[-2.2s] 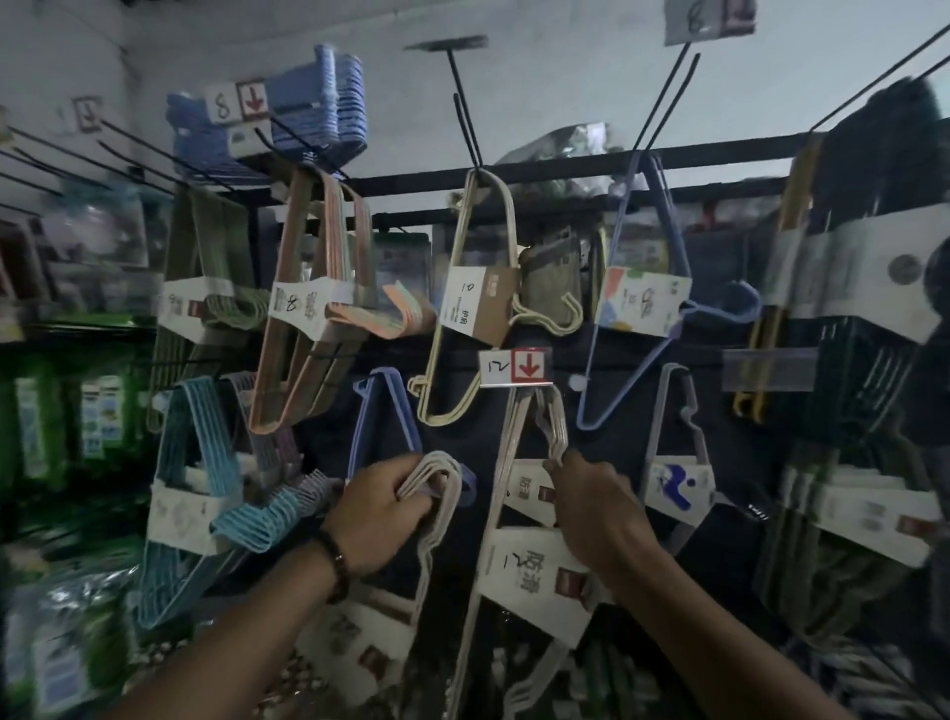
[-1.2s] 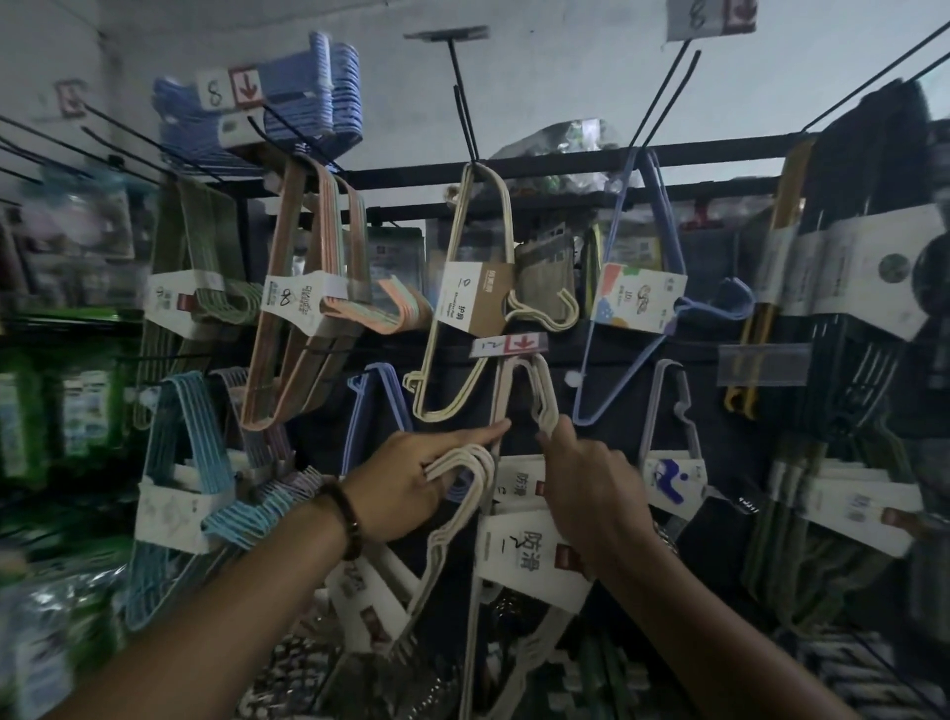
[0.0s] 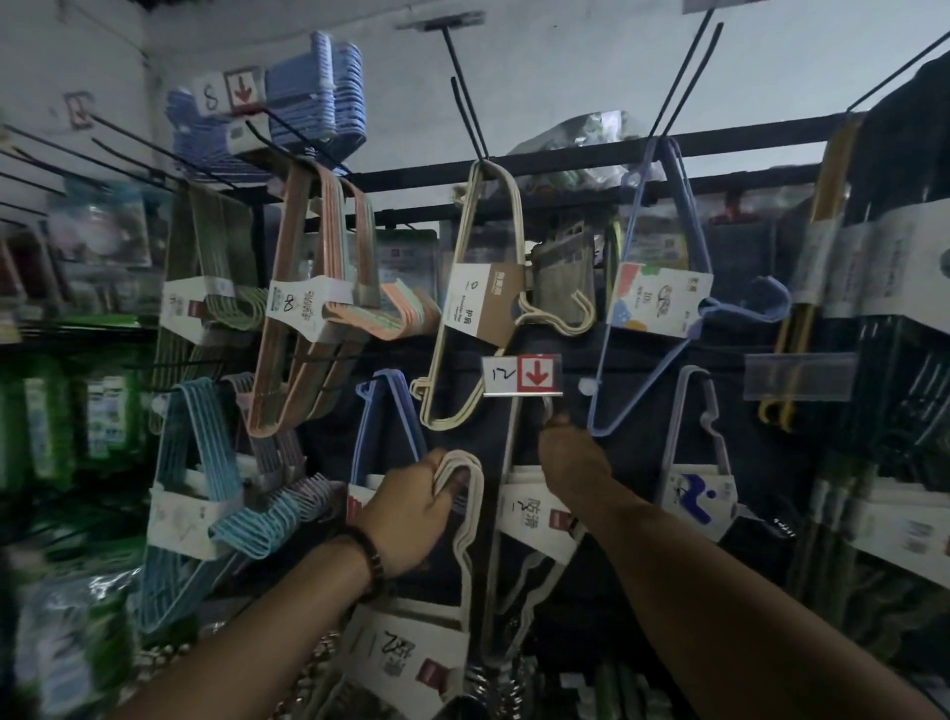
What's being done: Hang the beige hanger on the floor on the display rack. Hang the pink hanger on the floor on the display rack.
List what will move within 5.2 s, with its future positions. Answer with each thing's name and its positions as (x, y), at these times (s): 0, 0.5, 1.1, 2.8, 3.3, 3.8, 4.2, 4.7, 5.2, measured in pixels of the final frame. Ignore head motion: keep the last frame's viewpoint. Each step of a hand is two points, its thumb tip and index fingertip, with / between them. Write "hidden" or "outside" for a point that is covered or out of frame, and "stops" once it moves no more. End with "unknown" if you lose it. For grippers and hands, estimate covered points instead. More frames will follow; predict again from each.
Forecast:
beige hanger bundle: (497, 557) (465, 622) (538, 584) (520, 508) stops
left hand: (464, 467)/(470, 461) (474, 444)/(487, 443) (507, 512)/(506, 460) outside unknown
right hand: (549, 451)/(557, 436) (492, 503)/(501, 495) (563, 486)/(575, 486) outside unknown

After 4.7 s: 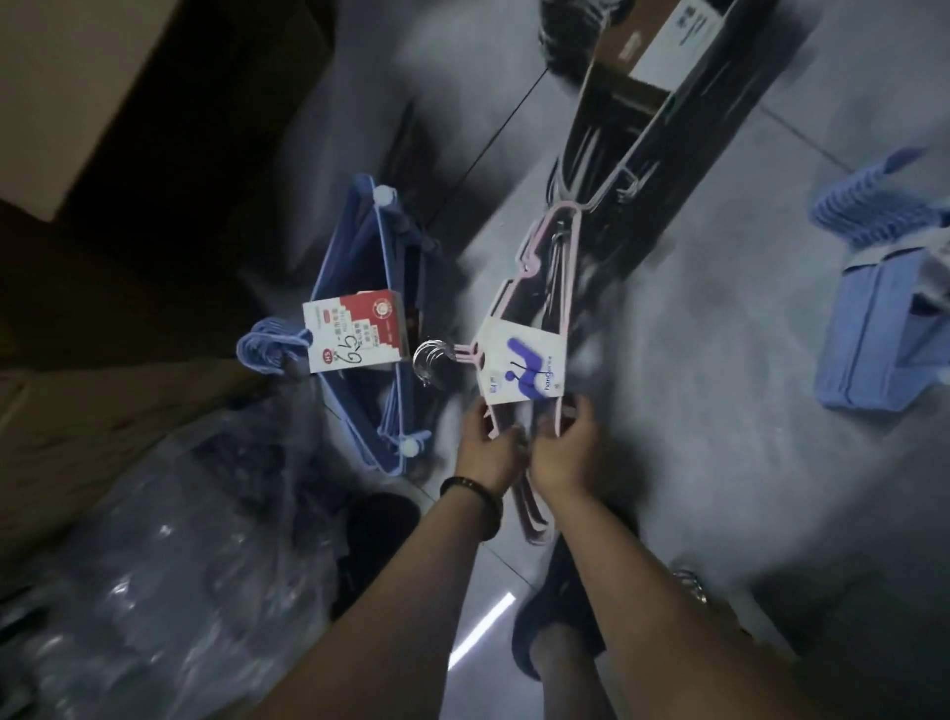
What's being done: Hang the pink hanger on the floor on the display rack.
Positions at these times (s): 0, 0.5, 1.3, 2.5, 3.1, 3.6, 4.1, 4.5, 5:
pink hanger bundle: (525, 364) (572, 353) hidden hidden hidden hidden hidden hidden hidden
left hand: (515, 438)/(510, 402) (535, 459)/(512, 396) unknown
right hand: (536, 410)/(549, 404) (555, 455)/(551, 423) unknown

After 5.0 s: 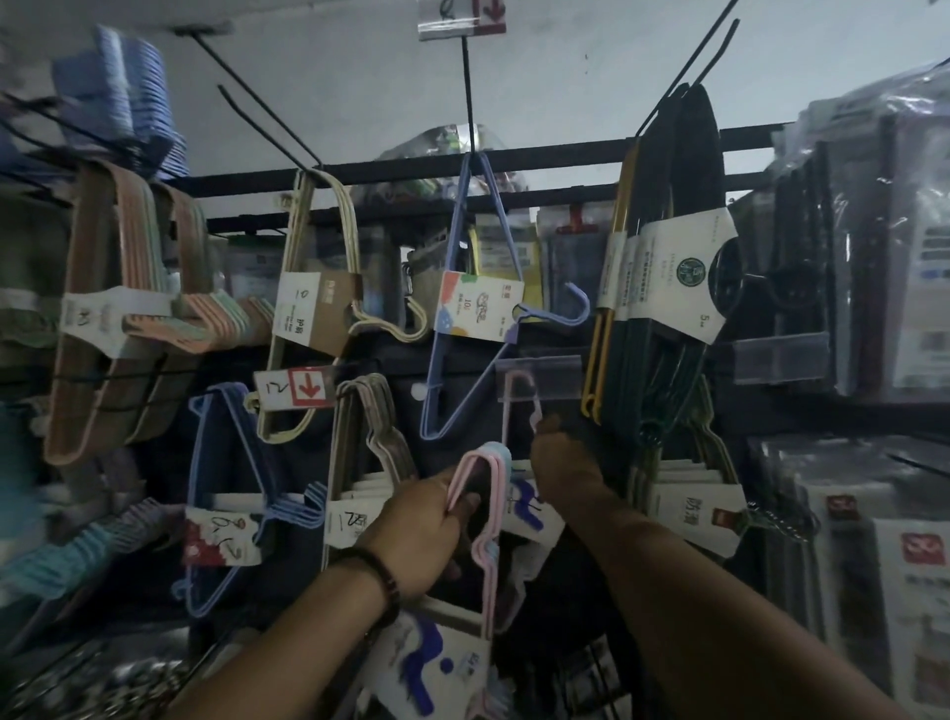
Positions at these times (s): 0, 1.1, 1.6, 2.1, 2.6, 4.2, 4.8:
pink hanger bundle: (468, 586) (523, 569) (528, 556) (545, 569) (532, 516) hidden hidden
left hand: (478, 492)/(493, 474) (502, 494)/(492, 438) (522, 512)/(508, 433) (529, 503)/(520, 454) (511, 565)/(511, 548) unknown
right hand: (540, 450)/(550, 432) (543, 482)/(552, 456) (569, 506)/(567, 466) (561, 480)/(569, 479) (555, 475)/(569, 441) unknown

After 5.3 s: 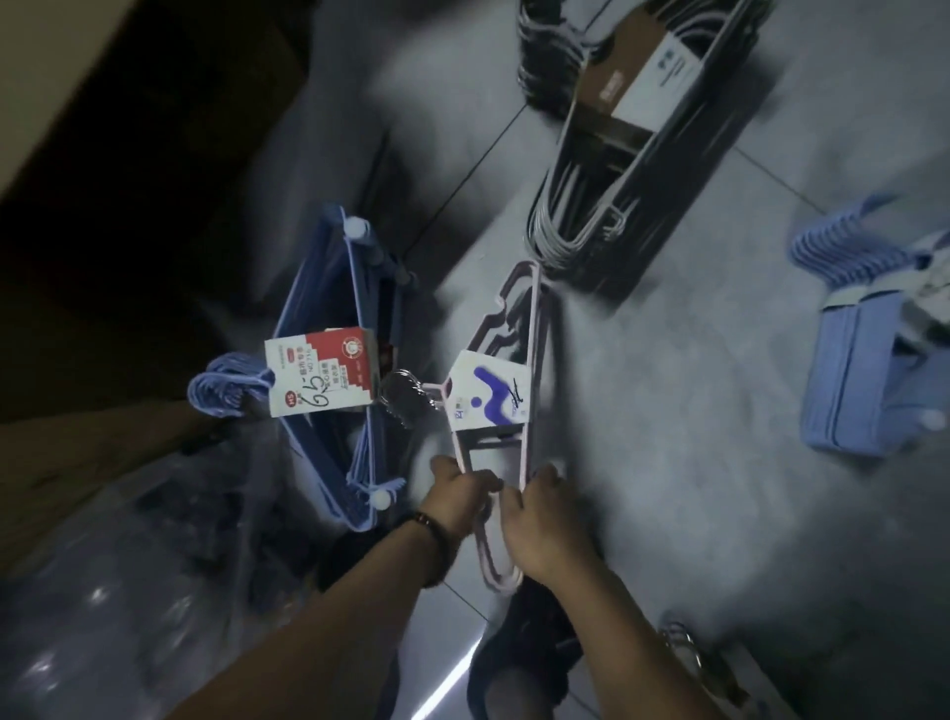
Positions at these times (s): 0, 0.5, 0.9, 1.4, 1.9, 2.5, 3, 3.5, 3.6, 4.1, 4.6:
pink hanger bundle: (491, 395) (797, 513) hidden hidden hidden hidden hidden hidden hidden hidden hidden
left hand: (506, 487)/(478, 470) outside/(432, 575) unknown

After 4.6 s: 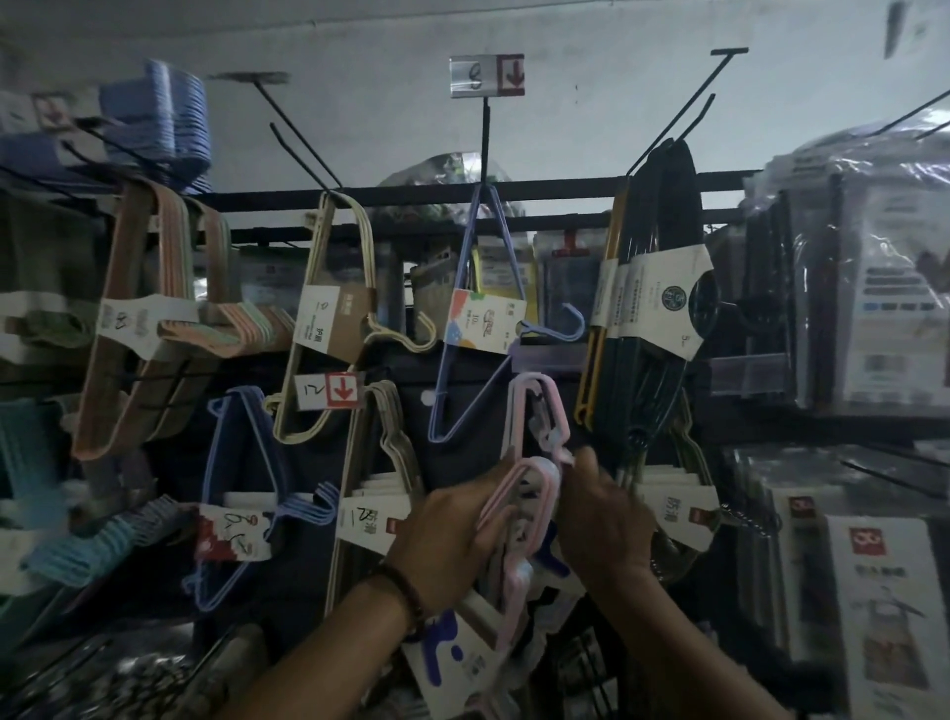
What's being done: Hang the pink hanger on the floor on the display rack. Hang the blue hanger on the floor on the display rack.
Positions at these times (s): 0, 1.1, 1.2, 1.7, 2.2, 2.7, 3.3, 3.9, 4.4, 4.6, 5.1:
pink hanger bundle: (502, 586) (472, 607) (481, 604) (536, 580) (542, 560) (536, 536) (550, 531) hidden hidden hidden hidden
left hand: (509, 501)/(523, 460) (483, 471)/(485, 483) (485, 459)/(487, 471) (524, 510)/(514, 452) (525, 528)/(514, 436) (555, 520)/(510, 422) (465, 653)/(456, 645) unknown
right hand: (565, 482)/(571, 469) (536, 447)/(535, 471) (499, 497)/(507, 494) (559, 516)/(554, 490) (568, 483)/(571, 474) (555, 495)/(565, 468) (465, 583)/(468, 574) unknown

